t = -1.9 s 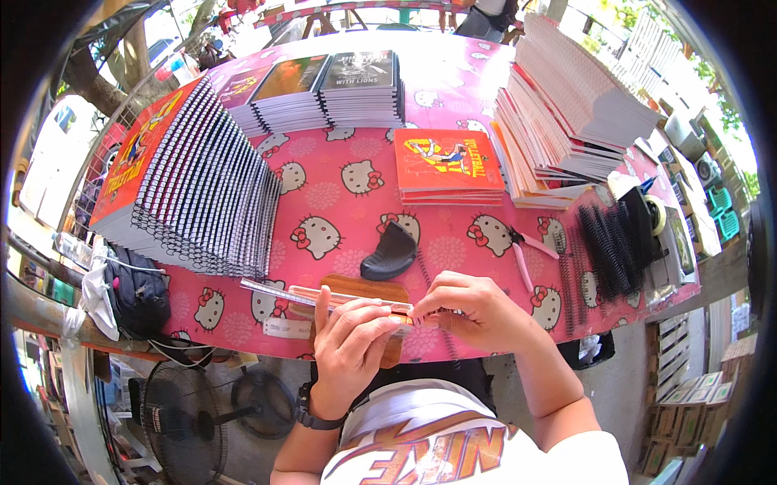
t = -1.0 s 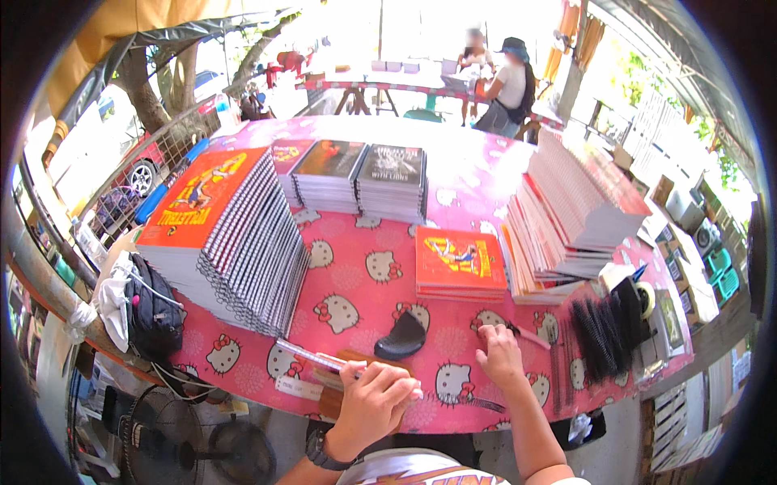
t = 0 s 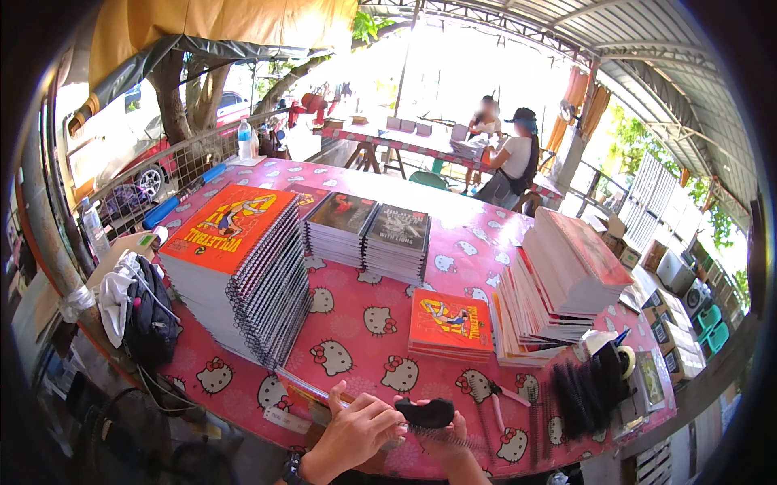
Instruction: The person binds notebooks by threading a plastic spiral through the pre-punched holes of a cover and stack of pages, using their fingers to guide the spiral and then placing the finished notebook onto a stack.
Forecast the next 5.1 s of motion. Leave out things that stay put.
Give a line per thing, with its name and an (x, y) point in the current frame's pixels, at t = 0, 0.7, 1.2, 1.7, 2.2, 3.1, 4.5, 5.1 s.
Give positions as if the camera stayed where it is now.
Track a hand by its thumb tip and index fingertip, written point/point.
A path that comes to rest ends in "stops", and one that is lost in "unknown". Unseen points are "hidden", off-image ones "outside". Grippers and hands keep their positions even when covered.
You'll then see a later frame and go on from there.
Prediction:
black curved rubber pad: (427, 413) (429, 409) (437, 402) (430, 412) (426, 406) (413, 409) (395, 404) (371, 407)
black plastic spiral: (449, 440) (450, 440) (455, 440) (448, 438) (443, 435) (413, 433) (416, 435) (403, 434)
left hand: (404, 431)/(398, 420) (396, 427)/(385, 417) (415, 438)/(413, 427) (400, 434)/(392, 423) (389, 432)/(382, 418) (364, 425)/(356, 410) (356, 423)/(348, 410) (308, 398)/(288, 374)
right hand: (455, 412)/(415, 402) (456, 417)/(417, 402) (461, 412)/(423, 397) (451, 423)/(408, 412) (418, 419)/(409, 401) (411, 417)/(396, 406) (402, 409)/(382, 395) (372, 411)/(355, 395)

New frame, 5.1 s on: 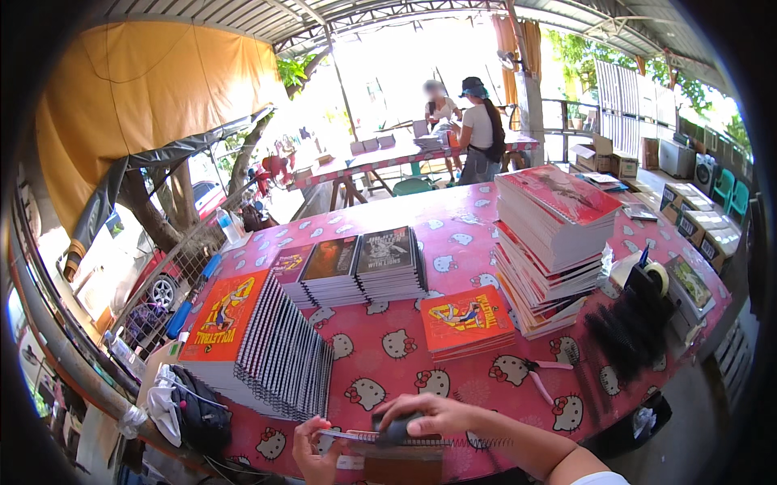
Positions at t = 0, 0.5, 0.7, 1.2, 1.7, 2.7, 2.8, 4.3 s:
orange volleyball notebook: (376, 438) (378, 439) (377, 440) (377, 445) (383, 443) (403, 435) (402, 435) (204, 409)
black curved rubber pad: (397, 428) (390, 426) (379, 431) (369, 439) (364, 429) (413, 402) stops
black plastic spiral: (439, 443) (432, 439) (424, 441) (408, 452) (398, 447) (417, 437) (417, 437) (183, 359)
left hand: (348, 436)/(324, 421) (341, 437)/(321, 421) (337, 438)/(321, 420) (336, 439)/(321, 420) (337, 439)/(323, 417) (403, 436)/(397, 428) (402, 437)/(396, 429) (220, 365)/(175, 324)
right hand: (399, 431)/(386, 420) (390, 429)/(383, 417) (382, 429)/(372, 419) (374, 440)/(366, 427) (366, 428)/(362, 420) (405, 445)/(408, 423) (404, 446)/(408, 424) (257, 328)/(236, 283)

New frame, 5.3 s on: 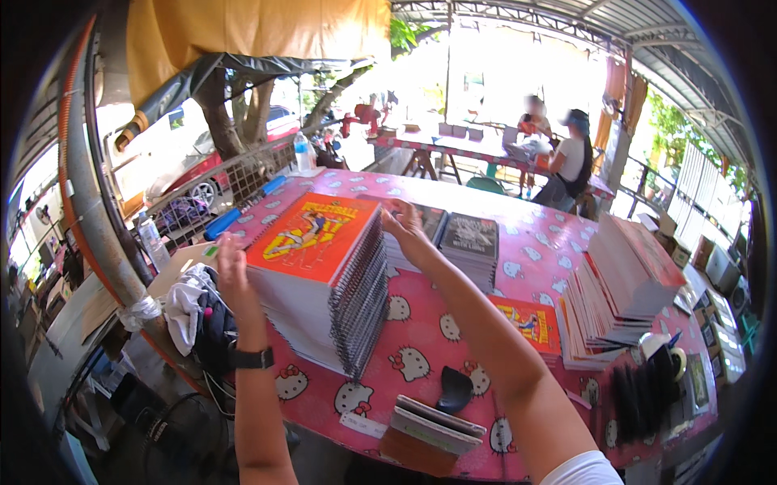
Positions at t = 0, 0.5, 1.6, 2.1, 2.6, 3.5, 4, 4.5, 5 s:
orange volleyball notebook: (524, 324) (525, 331) (461, 438) (435, 404) (447, 416) (437, 412) (435, 411) (436, 416) (445, 414)
black plastic spiral: hidden (517, 416) (517, 416) (517, 416) (549, 407) (544, 429) (535, 436) (529, 436) (526, 437)
left hand: (233, 254)/(232, 234) (362, 423)/(344, 407) (409, 418)/(403, 405) (382, 393)/(378, 378) (383, 393)/(359, 358) (492, 441)/(488, 416) (487, 442)/(487, 412) (467, 446)/(476, 442) (472, 441)/(477, 438)
right hand: (383, 217)/(389, 202) (510, 355)/(511, 346) (480, 459)/(487, 443) (493, 426)/(497, 411) (529, 409)/(529, 389) (504, 444)/(501, 432) (500, 445)/(492, 435) (494, 447)/(487, 437) (496, 457)/(486, 440)

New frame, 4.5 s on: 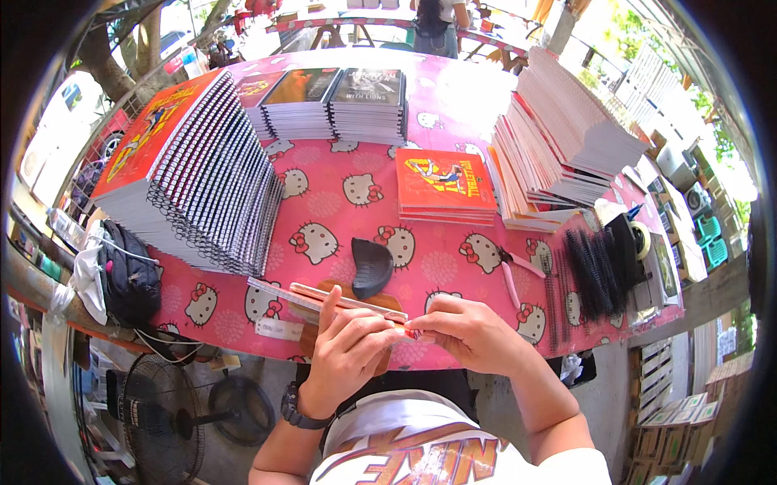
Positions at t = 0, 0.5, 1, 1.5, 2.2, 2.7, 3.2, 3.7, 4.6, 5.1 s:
black curved rubber pad: (371, 267) (371, 267) (371, 267) (371, 267) (371, 267) (371, 267) (371, 267) (371, 267) (439, 293) (455, 320)
black plastic spiral: (452, 336) (453, 334) (461, 330) (456, 332) (462, 331) (452, 324) (443, 327) (489, 328) (499, 337) (508, 346)
left hand: (392, 339)/(399, 334) (395, 332)/(399, 329) (404, 335)/(411, 323) (401, 336)/(408, 324) (403, 330)/(408, 314) (408, 324)/(401, 316) (400, 324)/(389, 315) (417, 327)/(411, 317) (417, 330)/(413, 321) (394, 328)/(393, 317)
right hand: (426, 338)/(413, 326) (433, 349)/(415, 329) (421, 338)/(421, 324) (423, 340)/(424, 325) (420, 338)/(425, 321) (419, 327)/(419, 311) (415, 332)/(416, 314) (396, 281)/(382, 242) (462, 297)/(421, 286) (462, 322)/(434, 305)

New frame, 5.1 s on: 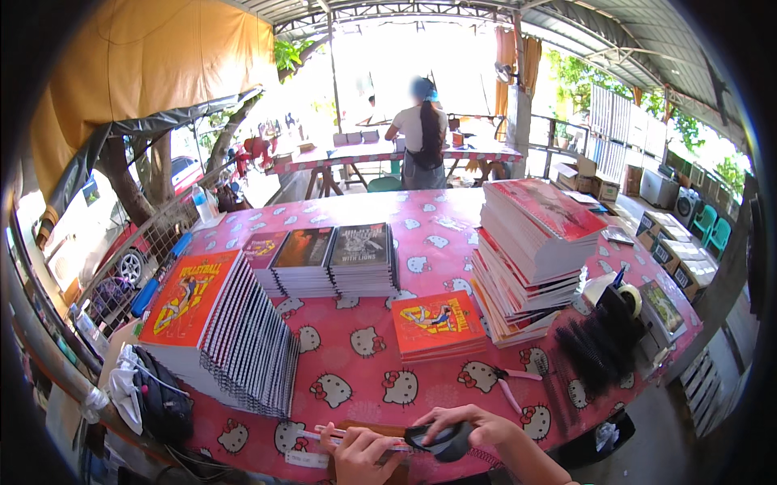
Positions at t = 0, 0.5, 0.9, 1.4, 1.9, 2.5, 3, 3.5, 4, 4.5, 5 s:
orange volleyball notebook: (358, 443) (372, 439) (366, 440) (364, 440) (353, 437) (354, 436) (355, 438) (353, 441) (372, 441) (377, 441) (382, 438)
black curved rubber pad: (439, 439) (419, 442) (416, 425) (402, 432) (387, 424) (371, 423) (357, 424) (341, 424) (413, 400) (405, 405) (405, 405)
black plastic spiral: (469, 451) (479, 443) (460, 440) (451, 446) (433, 445) (412, 448) (397, 450) (382, 451) (383, 445) (381, 438) (356, 411)
left hand: (403, 450)/(400, 442) (385, 451)/(379, 430) (373, 446)/(366, 428) (373, 446)/(360, 415) (343, 439)/(295, 408) (327, 433)/(310, 413) (313, 429)/(306, 412) (310, 431)/(307, 415) (319, 429)/(315, 414) (387, 437)/(381, 430) (371, 429)/(326, 385)
right hand: (455, 438)/(432, 429) (431, 458)/(407, 441) (417, 434)/(401, 419) (415, 439)/(385, 428) (389, 439)/(373, 424) (373, 433)/(362, 420) (358, 438)/(350, 420) (344, 433)/(333, 419) (413, 415)/(414, 388) (388, 448)/(390, 430) (398, 401)/(394, 388)

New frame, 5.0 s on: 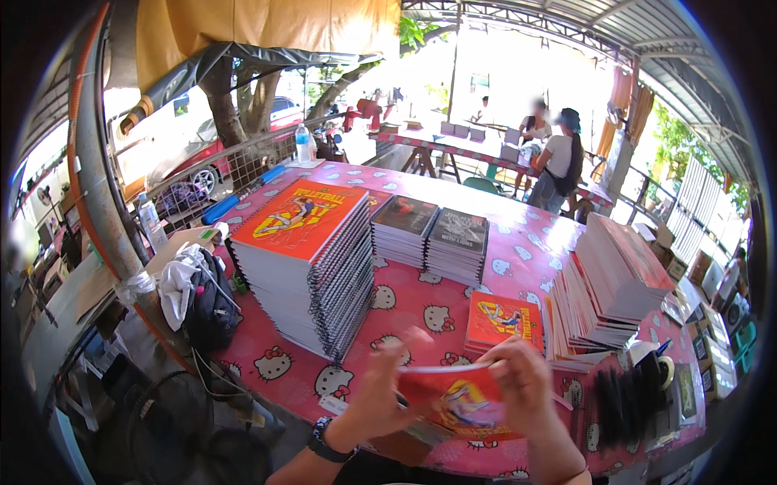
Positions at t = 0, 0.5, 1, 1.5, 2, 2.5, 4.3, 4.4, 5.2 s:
orange volleyball notebook: (464, 400) (299, 183) (299, 218) stops
orange volleyball notebook: (504, 321) (504, 321) (504, 321) (504, 321) (491, 335) (434, 388) (409, 397) (408, 398) (409, 392)
black plastic spiral: (449, 369) (345, 210) (339, 228) stops
black plastic spiral: hidden hidden hidden hidden hidden (574, 419) (584, 427) (583, 425) (490, 431)
left hand: (438, 395)/(419, 339) (222, 187)/(225, 178) (223, 214)/(246, 213) (192, 307)/(200, 288) (368, 396)/(382, 383) (372, 384)/(376, 361) (456, 434)/(449, 404) (456, 434)/(450, 406) (449, 426)/(452, 421)
right hand: (487, 371)/(487, 358) (385, 147)/(382, 154) (364, 178)/(356, 186) (428, 289)/(436, 283) (490, 355)/(492, 351) (475, 415)/(498, 379) (598, 397)/(602, 382) (594, 395)/(598, 379) (475, 434)/(472, 419)

